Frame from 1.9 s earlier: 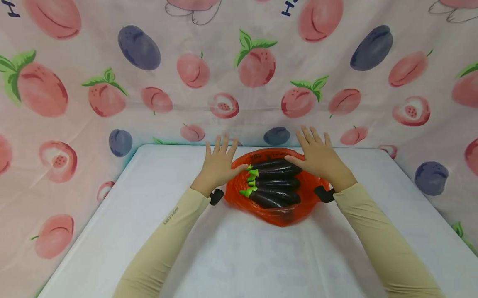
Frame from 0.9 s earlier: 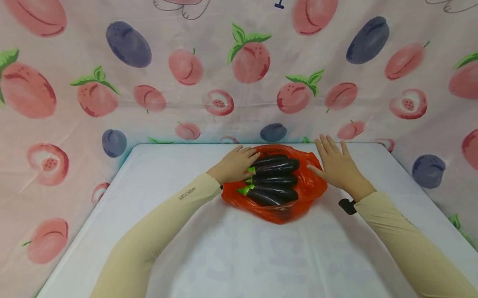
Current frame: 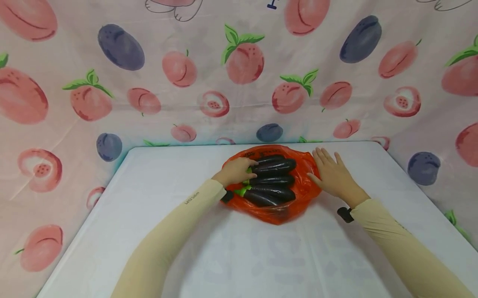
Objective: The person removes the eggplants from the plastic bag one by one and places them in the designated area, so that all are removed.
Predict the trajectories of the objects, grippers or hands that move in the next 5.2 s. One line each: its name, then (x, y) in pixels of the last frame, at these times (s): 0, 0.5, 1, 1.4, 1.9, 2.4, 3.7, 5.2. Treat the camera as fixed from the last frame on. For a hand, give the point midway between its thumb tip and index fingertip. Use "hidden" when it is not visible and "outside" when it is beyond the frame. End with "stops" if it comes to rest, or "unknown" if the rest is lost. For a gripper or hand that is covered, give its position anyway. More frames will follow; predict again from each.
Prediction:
dark purple eggplant with green stem: (273, 166) (273, 166) (273, 166) (273, 166) (273, 167) (271, 167) (268, 166) (228, 154)
left hand: (260, 171) (260, 171) (259, 171) (259, 171) (262, 167) (260, 167) (256, 165) (211, 155)

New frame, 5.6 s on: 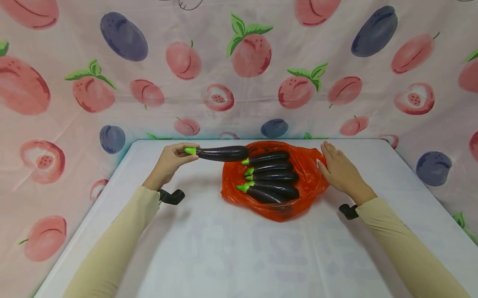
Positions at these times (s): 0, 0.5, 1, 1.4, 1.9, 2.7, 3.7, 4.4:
dark purple eggplant with green stem: (220, 153) (200, 151) (181, 152) (175, 154) (178, 160) (175, 166) (177, 170) (178, 169)
left hand: (202, 151) (182, 151) (163, 151) (159, 154) (160, 160) (160, 165) (162, 170) (164, 169)

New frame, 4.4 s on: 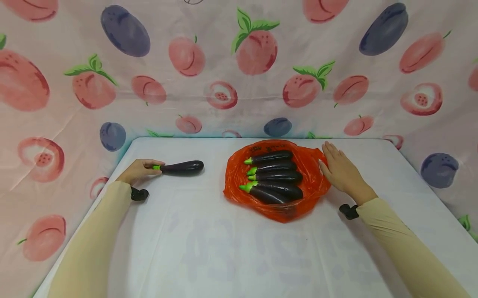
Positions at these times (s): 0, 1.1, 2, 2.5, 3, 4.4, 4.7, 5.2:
left hand: (166, 168) (165, 166) (161, 155) (166, 142) (199, 144) (256, 183) (255, 186) (255, 188)

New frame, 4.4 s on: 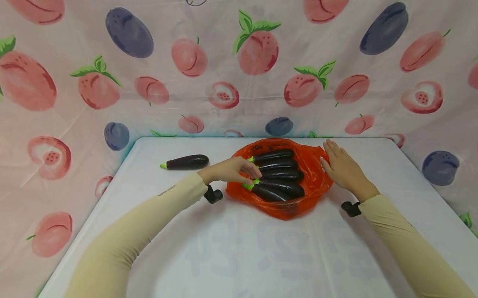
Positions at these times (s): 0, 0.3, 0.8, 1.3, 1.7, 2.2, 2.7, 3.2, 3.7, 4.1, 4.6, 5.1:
dark purple eggplant with green stem: (267, 193) (267, 193) (267, 193) (267, 193) (268, 193) (268, 193) (268, 193) (269, 192) (269, 190) (269, 190) (270, 185) (269, 181)

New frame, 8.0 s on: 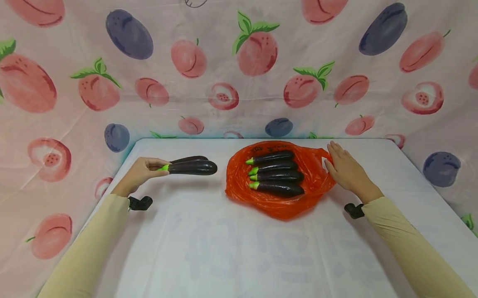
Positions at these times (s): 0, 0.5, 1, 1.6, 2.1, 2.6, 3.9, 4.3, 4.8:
dark purple eggplant with green stem: (190, 168) (183, 170) (181, 173) (180, 172) (181, 173) (181, 175) stops
left hand: (173, 169) (167, 171) (164, 172) (164, 174) (165, 176) stops

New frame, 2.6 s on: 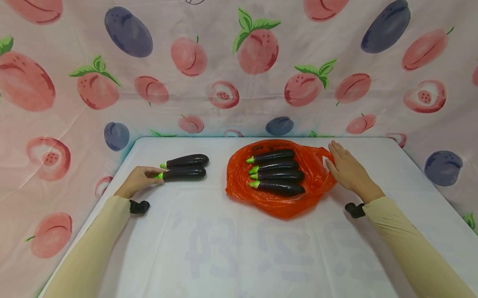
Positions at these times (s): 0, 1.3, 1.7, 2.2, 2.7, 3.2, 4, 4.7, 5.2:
left hand: (167, 176) (168, 176) (168, 176) (167, 176) (159, 163) (174, 150) (219, 149) (247, 163) (251, 173)

